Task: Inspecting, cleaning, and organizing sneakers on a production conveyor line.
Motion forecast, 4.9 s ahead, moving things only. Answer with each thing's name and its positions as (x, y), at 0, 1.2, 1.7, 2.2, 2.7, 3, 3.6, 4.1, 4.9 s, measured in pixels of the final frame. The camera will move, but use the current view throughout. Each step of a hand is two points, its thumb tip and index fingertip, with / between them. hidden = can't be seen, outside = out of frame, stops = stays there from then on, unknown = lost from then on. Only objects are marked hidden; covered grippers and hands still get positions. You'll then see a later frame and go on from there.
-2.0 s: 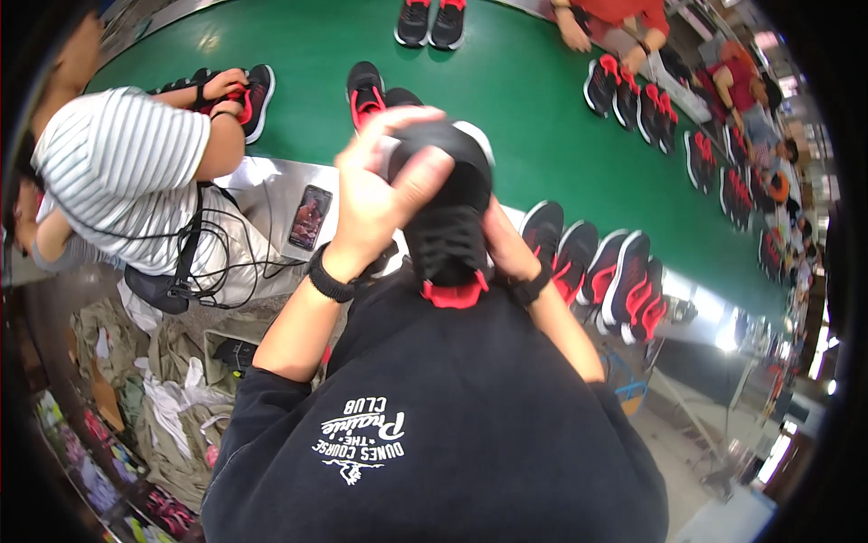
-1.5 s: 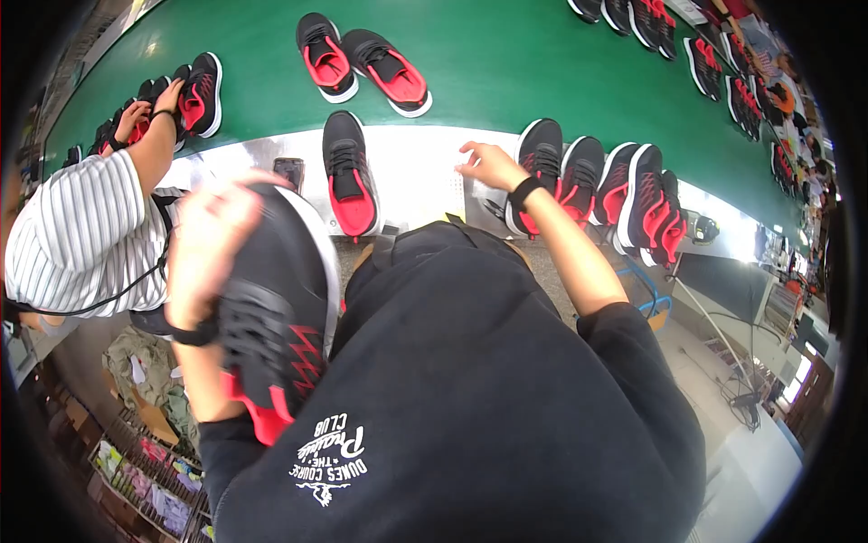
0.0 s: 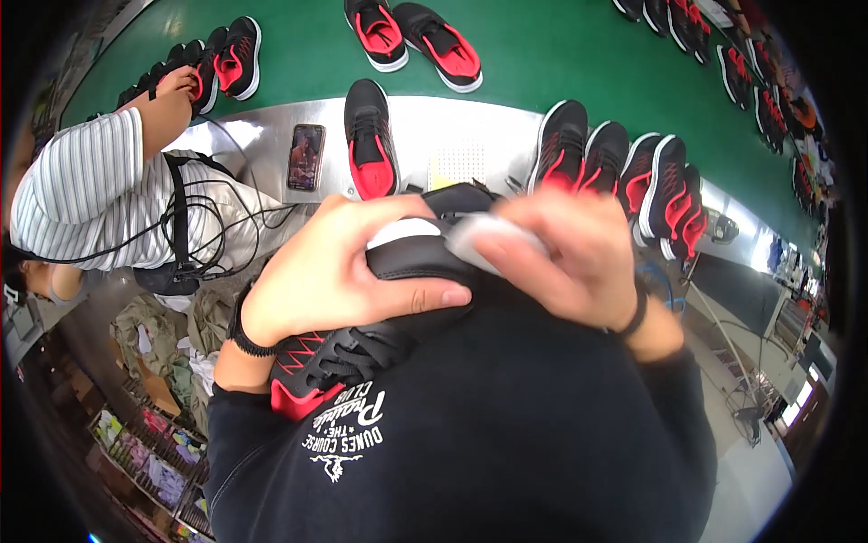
black and red sneaker: (369, 323) (362, 338) (370, 329) (364, 327) (370, 321) (373, 304) (362, 296) (438, 134) (450, 73)
black and red sneaker: (369, 138) (369, 138) (369, 138) (369, 138) (369, 138) (369, 138) (369, 138) (369, 138) (442, 2)
black and red sneaker: (438, 46) (438, 46) (438, 46) (438, 46) (438, 46) (438, 46) (438, 46) (438, 46) (553, 11)
small white cleaning pad: (486, 238) (407, 256) (488, 277) (422, 224) (500, 249) (519, 156) stops
left hand: (458, 307)/(438, 247) (446, 312)/(421, 256) (456, 315)/(431, 253) (444, 301)/(428, 241) (440, 289)/(428, 223) (409, 225)/(427, 219) (409, 247)/(416, 190) (394, 86)/(386, 71) (442, 23)/(435, 18)
right hand: (481, 247)/(492, 239) (438, 270)/(438, 243) (473, 277)/(483, 259) (435, 239)/(445, 226) (513, 231)/(517, 223) (518, 147)/(526, 149) (507, 153)/(514, 131) (439, 159)/(465, 117) (525, 105)/(532, 102)

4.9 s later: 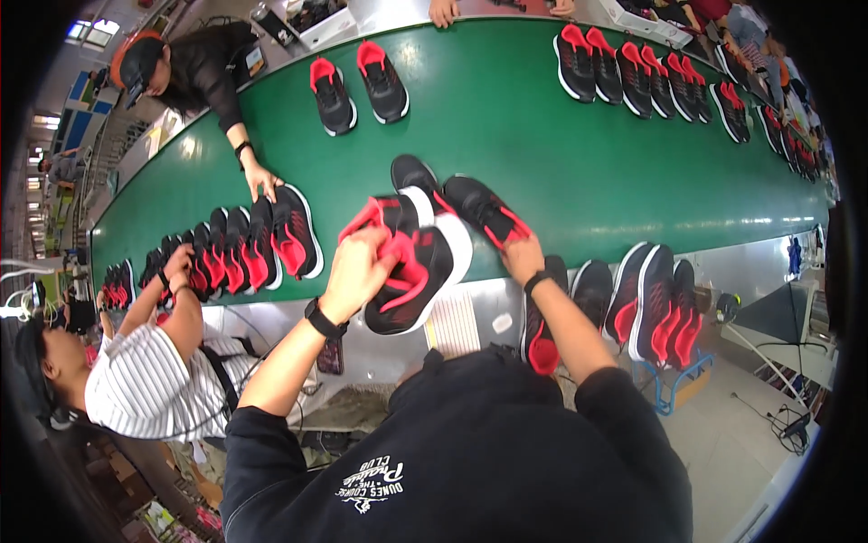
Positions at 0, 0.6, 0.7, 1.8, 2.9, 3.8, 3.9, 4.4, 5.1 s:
black and red sneaker: (420, 278) (513, 57) stops
black and red sneaker: (389, 224) (554, 57) stops
black and red sneaker: (418, 182) (432, 215) (434, 214) (389, 265) (411, 307) (381, 300) (386, 300) (382, 302) (312, 135)
black and red sneaker: (487, 213) (485, 195) (485, 199) (477, 295) (442, 308) (420, 292) (425, 298) (423, 300) (343, 102)
left hand: (395, 253)/(388, 247) (439, 221)/(410, 198) (443, 229)/(412, 208) (391, 361)/(332, 337) (398, 340)/(378, 316) (355, 334)/(362, 321) (374, 347)/(374, 338) (408, 345)/(414, 339) (336, 84)/(339, 89)
right hand: (503, 257)/(509, 251) (499, 242)/(509, 210) (501, 241)/(510, 209) (489, 332)/(529, 290) (451, 317)/(460, 290) (443, 300)/(434, 292) (444, 316)/(443, 300) (481, 338)/(480, 326) (560, 365)/(562, 355)

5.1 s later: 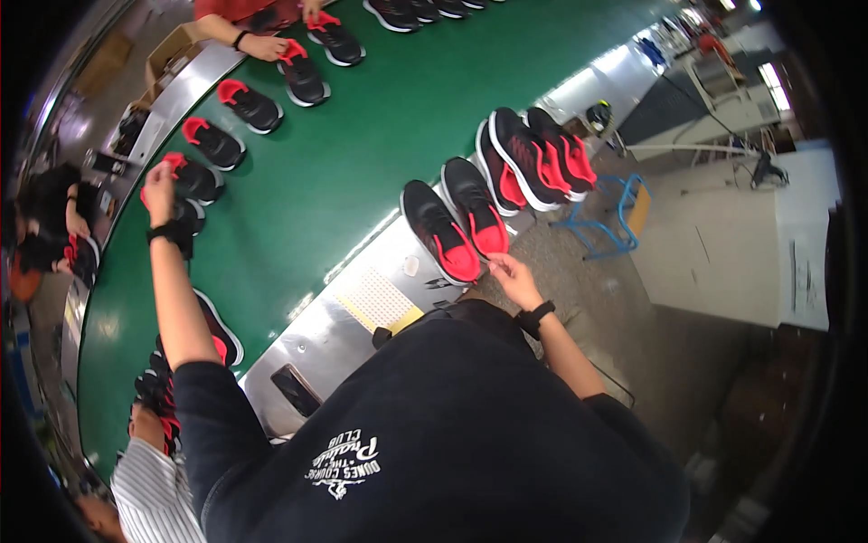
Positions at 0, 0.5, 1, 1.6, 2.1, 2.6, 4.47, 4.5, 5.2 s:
black and red sneaker: (184, 221) (182, 194) (182, 194) (182, 194) hidden hidden hidden hidden hidden
pair of black and red sneakers: (457, 220) (459, 219) (441, 224) (436, 206) (649, 91) (599, 110) (606, 107) stops
pair of black and red sneakers: (542, 156) (543, 159) (543, 152) (661, 116) (644, 95) (613, 99) (624, 102) stops
pair of black and red sneakers: (500, 171) (500, 171) (500, 171) (500, 171) (500, 171) (500, 171) (587, 136) (590, 131) (640, 103)
left hand: (177, 163)/(181, 167) (484, 258)/(458, 263) (464, 251)/(439, 269) (452, 239)/(446, 267) (654, 112)/(646, 121) (619, 141)/(598, 129) (511, 244)/(498, 228) (511, 243)/(498, 228) (552, 220)/(550, 209)
right hand: (494, 266)/(490, 258) (557, 175)/(575, 170) (557, 175)/(562, 175) (662, 136)/(668, 143) (644, 110)/(649, 114) (622, 121)/(622, 111) (619, 179)/(613, 163) (625, 177)/(619, 161) (679, 144)/(675, 129)

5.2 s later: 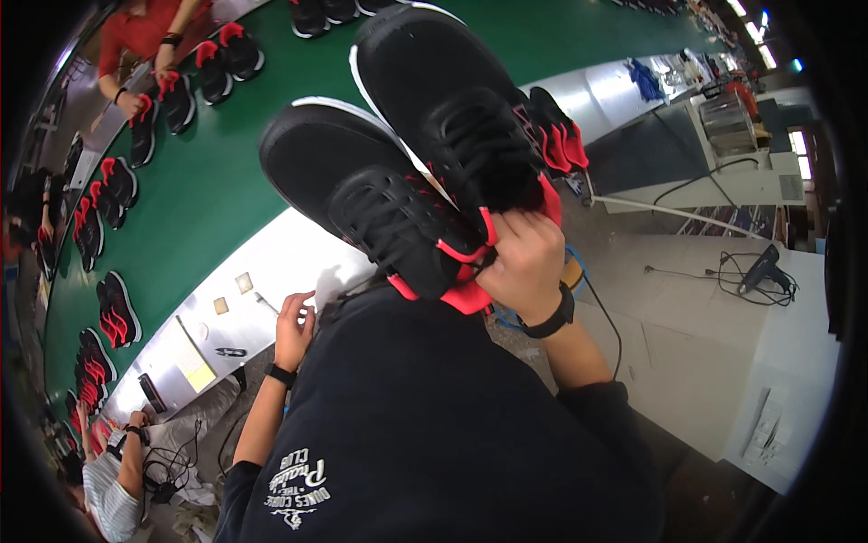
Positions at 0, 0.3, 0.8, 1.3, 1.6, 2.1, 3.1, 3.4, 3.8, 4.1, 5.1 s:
pair of black and red sneakers: (414, 166) (546, 169) (605, 151) (601, 149) (621, 157) (610, 171) (496, 148) stops
left hand: (310, 311)/(312, 297) (348, 342)/(344, 328) (387, 367)/(385, 362) (380, 367)/(382, 354) (374, 359)/(375, 348) (373, 355)/(365, 341) (449, 242)/(441, 233) (446, 245)/(438, 236) (442, 249)/(433, 239) (435, 263)/(426, 253) (411, 288)/(402, 279)
right hand: (495, 249)/(485, 219) (572, 220)/(576, 204) (615, 179)/(618, 170) (611, 175)/(614, 167) (626, 183)/(630, 177) (628, 210)/(625, 194) (526, 102)/(527, 103) (519, 103)/(521, 103) (517, 98)/(519, 99) (524, 95)/(524, 99) (529, 80)/(522, 85)

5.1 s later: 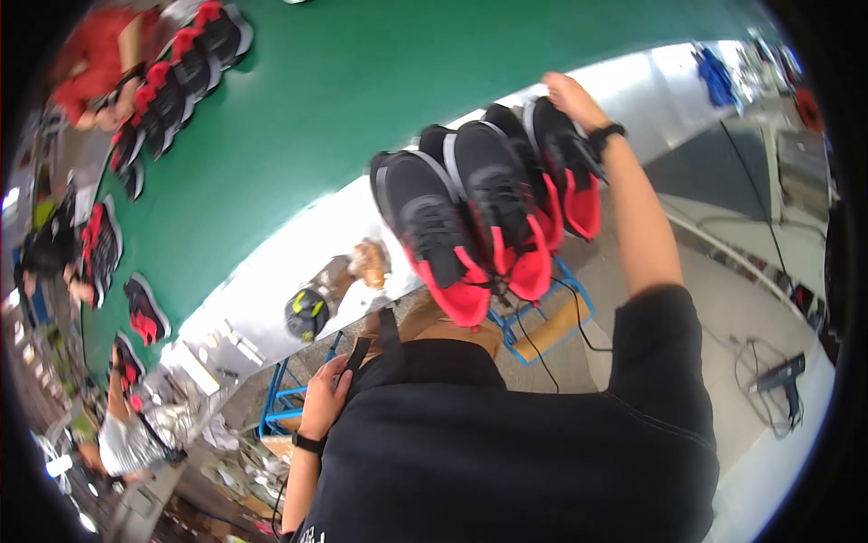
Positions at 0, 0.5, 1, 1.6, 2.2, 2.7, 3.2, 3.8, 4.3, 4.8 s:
black and red sneaker: (140, 312) (140, 312) (140, 312) (140, 312) (140, 312) (140, 312) (142, 294) (128, 349) (118, 404) (166, 377)
black and red sneaker: (152, 305) (152, 305) (152, 305) (152, 305) (152, 305) (152, 305) (152, 286) (125, 349) (116, 406) (162, 382)
white and yellow sticker sheet: (194, 368) (194, 368) (194, 368) (195, 361) (221, 349) stops
black thread snips: (228, 371) (228, 371) (228, 371) (234, 357) (239, 327) hidden hidden (234, 340) stops
left hand: (348, 374)/(344, 359) (327, 384)/(324, 370) (289, 400)/(284, 389) (215, 362)/(203, 359) (237, 344)/(218, 328) (178, 328)/(177, 319) (171, 297)/(164, 285) (153, 358)/(156, 343) (148, 402)/(128, 400) (192, 382)/(171, 373)
right hand: (541, 80)/(532, 84) (627, 176)/(629, 199) (259, 374)/(252, 362) (255, 358)/(247, 345) (255, 328)/(260, 322) (200, 322)/(202, 310) (184, 284)/(186, 258) (159, 352)/(155, 333) (155, 393)/(133, 385) (202, 375)/(181, 362)

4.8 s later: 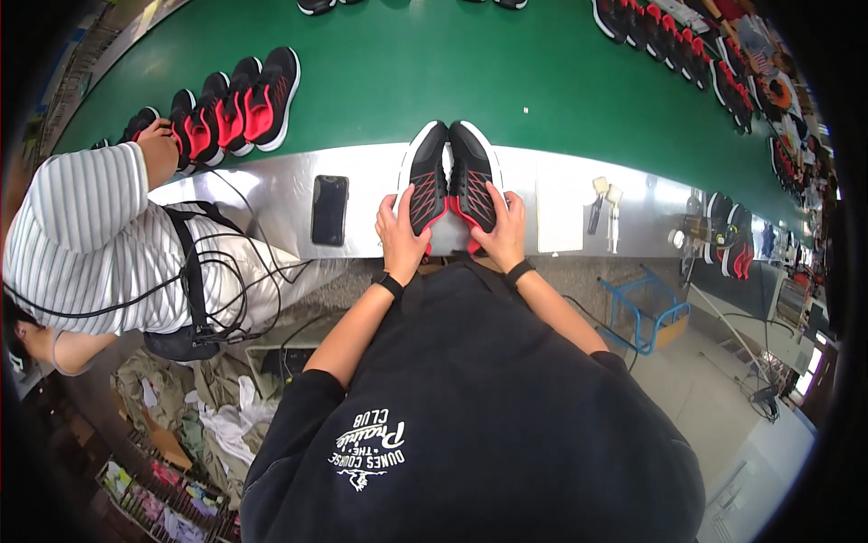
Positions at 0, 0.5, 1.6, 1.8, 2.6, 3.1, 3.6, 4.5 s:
black and red sneaker: (425, 181) (421, 194) (429, 185) (429, 185) (528, 156) (518, 132) outside hidden
black and red sneaker: (475, 179) (484, 191) (480, 191) (483, 183) (601, 138) (590, 105) outside hidden
left hand: (427, 227)/(409, 185) (399, 188)/(406, 181) (393, 238)/(402, 215) (391, 244)/(399, 230) (368, 315)/(368, 305) (372, 324)/(364, 312) (399, 371)/(390, 368) (113, 358)/(89, 381)
right hand: (477, 226)/(492, 184) (512, 187)/(494, 182) (499, 212)/(493, 188) (463, 226)/(449, 217) (560, 138)/(573, 146) (549, 115)/(561, 120) outside (339, 152)/(327, 137)

